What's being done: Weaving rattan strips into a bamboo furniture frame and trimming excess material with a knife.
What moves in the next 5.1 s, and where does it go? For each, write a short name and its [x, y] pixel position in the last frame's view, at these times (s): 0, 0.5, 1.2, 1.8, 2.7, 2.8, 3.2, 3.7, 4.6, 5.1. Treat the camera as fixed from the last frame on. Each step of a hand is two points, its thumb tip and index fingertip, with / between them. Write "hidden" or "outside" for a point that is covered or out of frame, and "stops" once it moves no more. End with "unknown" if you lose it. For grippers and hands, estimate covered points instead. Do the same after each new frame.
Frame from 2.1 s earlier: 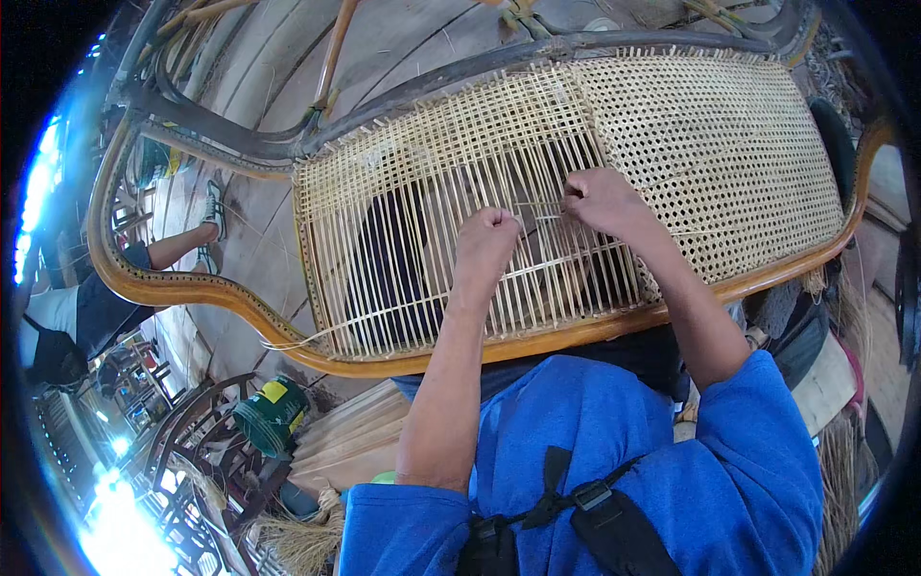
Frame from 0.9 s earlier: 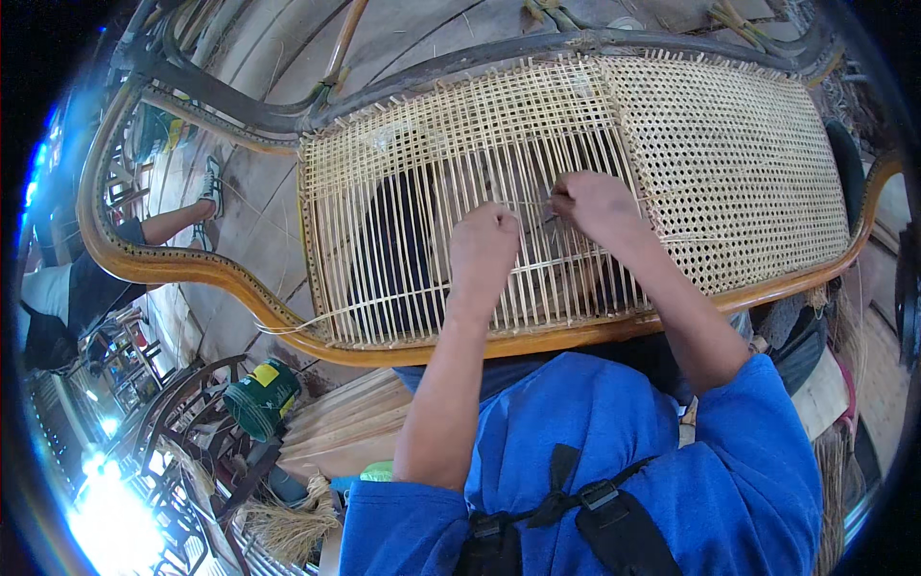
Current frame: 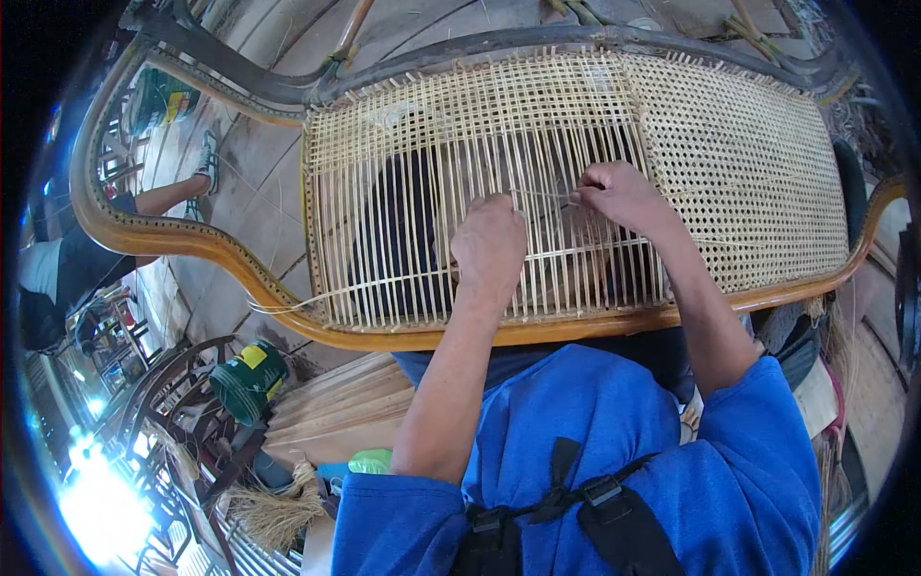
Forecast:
thin rattan strip: [535, 194] [527, 196] [531, 197] [529, 198] [524, 198] [525, 200] [517, 193] [516, 203] [510, 194] [515, 201]
left hand: [511, 209]/[501, 213] [499, 208]/[492, 212] [503, 207]/[499, 207] [501, 214]/[494, 220] [506, 215]/[494, 215] [506, 216]/[493, 221] [496, 208]/[486, 215] [492, 217]/[492, 219] [469, 212]/[468, 219] [483, 212]/[476, 213]
right hand: [576, 193]/[586, 194] [569, 196]/[580, 196] [575, 197]/[583, 197] [572, 193]/[584, 197] [569, 194]/[578, 194] [569, 197]/[577, 197] [561, 185]/[575, 188] [557, 190]/[562, 194] [567, 190]/[574, 189] [570, 193]/[577, 196]

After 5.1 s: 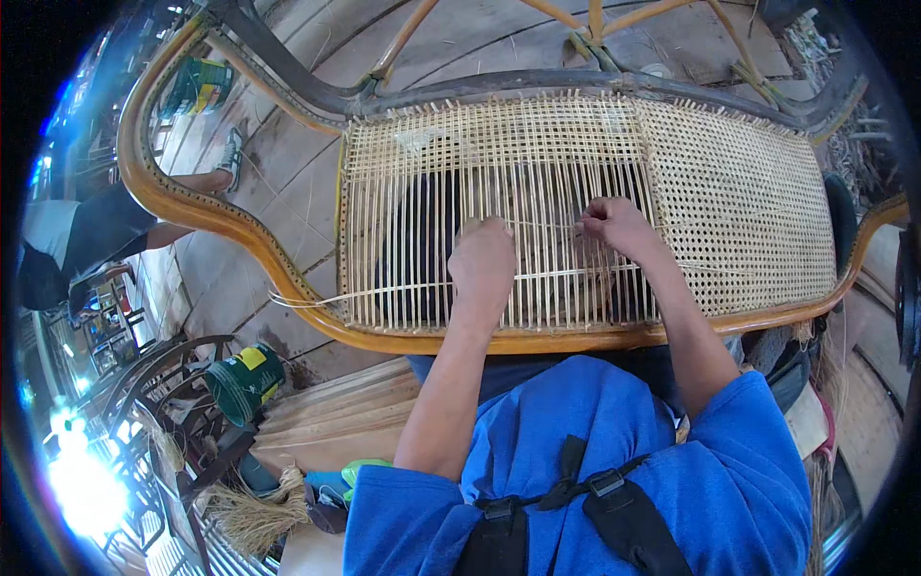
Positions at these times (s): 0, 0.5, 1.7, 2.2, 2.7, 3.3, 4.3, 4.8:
thin rattan strip: [535, 225] [531, 224] [516, 225] [522, 222] [513, 227] [524, 225] [511, 227] [519, 208]
left hand: [508, 231]/[500, 232] [499, 231]/[497, 234] [481, 238]/[476, 245] [483, 232]/[481, 238] [488, 238]/[488, 247] [489, 240]/[486, 249] [463, 243]/[465, 249] [465, 234]/[466, 225]

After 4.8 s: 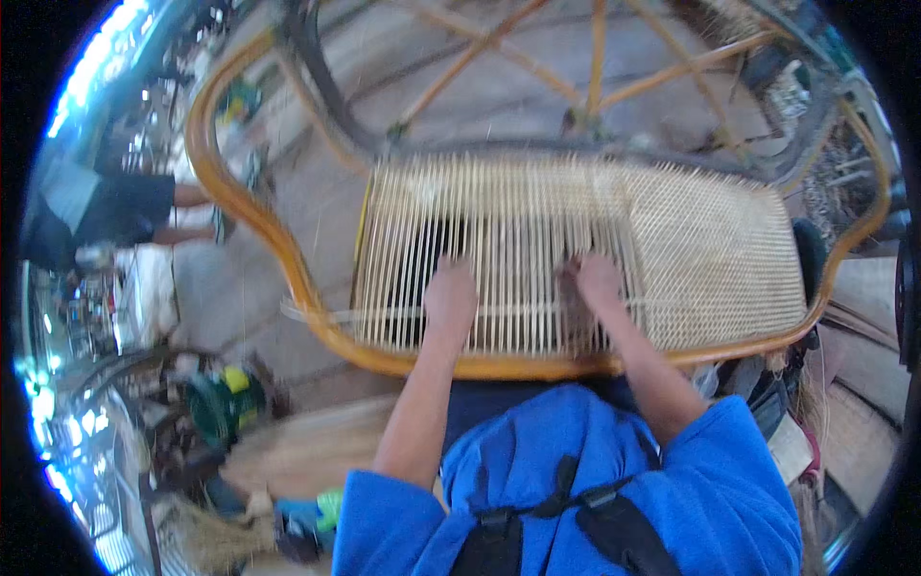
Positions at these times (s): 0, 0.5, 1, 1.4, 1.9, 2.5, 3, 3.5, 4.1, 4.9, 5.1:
thin rattan strip: [511, 264] [504, 274] [504, 264] [502, 263] [496, 236] [500, 251] [525, 249] [532, 246] [493, 250] [486, 260] [487, 259]
left hand: [462, 283]/[463, 277] [436, 267]/[433, 264] [439, 281]/[427, 272] [415, 249]/[399, 251] [366, 232]/[352, 223] [365, 239]/[347, 236] [435, 237]/[429, 226] [643, 250]/[642, 250] [604, 224]/[607, 233] [608, 249]/[603, 256] [607, 248]/[604, 256]
right hand: [560, 270]/[566, 271] [570, 264]/[576, 258] [650, 276]/[651, 269] [651, 254]/[656, 255] [649, 232]/[651, 232] [619, 255]/[618, 254] [686, 240]/[685, 242] [666, 247]/[665, 246] [628, 264]/[630, 264] [641, 262]/[642, 260] [637, 266]/[639, 262]

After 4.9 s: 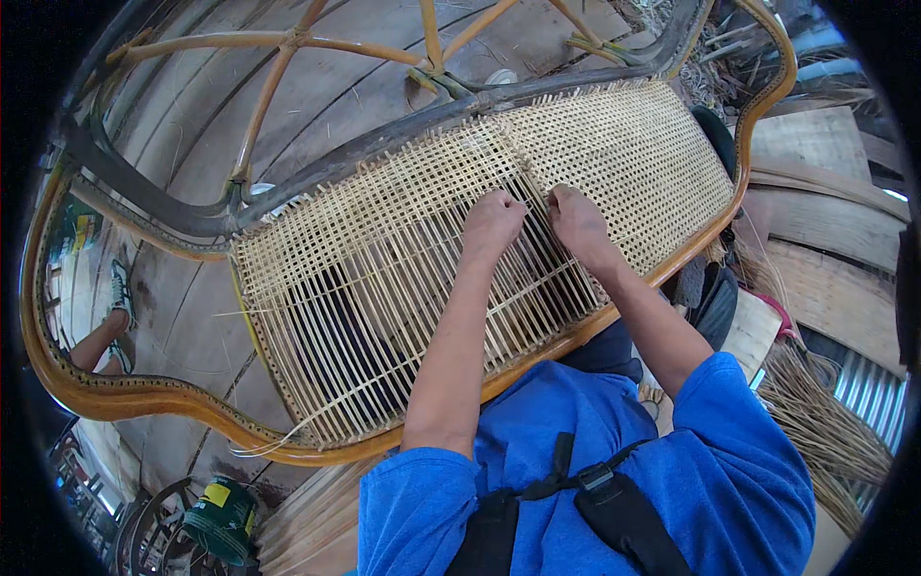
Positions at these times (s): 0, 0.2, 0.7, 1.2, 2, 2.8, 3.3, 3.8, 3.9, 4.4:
thin rattan strip: [386, 268] [386, 267] [384, 270] [385, 270] [387, 267] [421, 256] [445, 241] [422, 252] [417, 254] [397, 263]
small metal knife: hidden hidden hidden hidden hidden hidden [608, 359] [659, 288] [656, 291] [635, 271]
left hand: [515, 205]/[511, 213] [515, 205]/[513, 213] [524, 210]/[520, 216] [524, 213]/[523, 214] [538, 212]/[530, 216] [507, 184]/[508, 181] [524, 171]/[519, 166] [516, 210]/[510, 204] [535, 216]/[529, 216] [524, 193]/[528, 195]
right hand: [556, 206]/[556, 203] [554, 213]/[554, 208] [552, 204]/[556, 204] [553, 204]/[556, 204] [555, 207]/[548, 197] [670, 280]/[667, 282] [614, 373]/[608, 372] [657, 294]/[657, 294] [651, 294]/[655, 294] [647, 311]/[648, 307]

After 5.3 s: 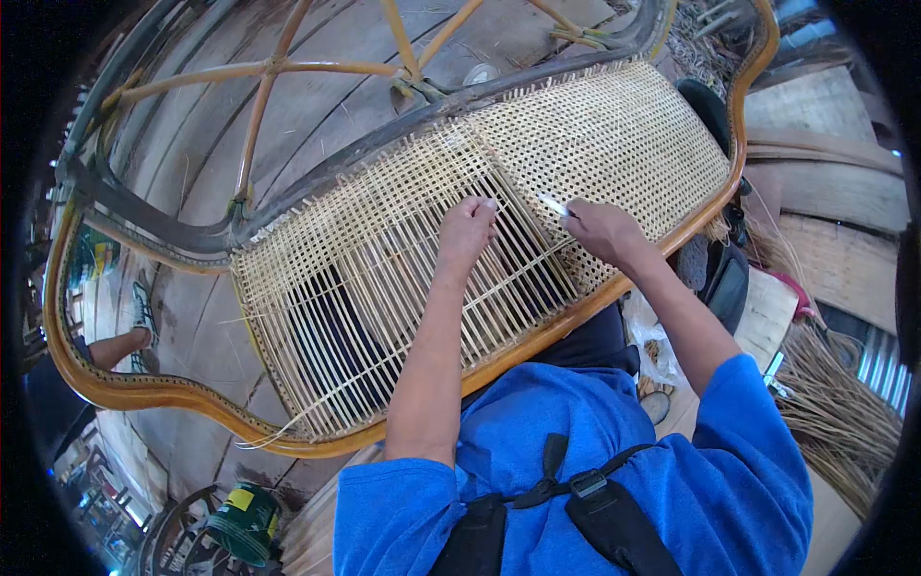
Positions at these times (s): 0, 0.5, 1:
small metal knife: [555, 207] [539, 202] [527, 192]
right hand: [568, 220]/[583, 224] [555, 207]/[563, 207] [540, 200]/[551, 198]

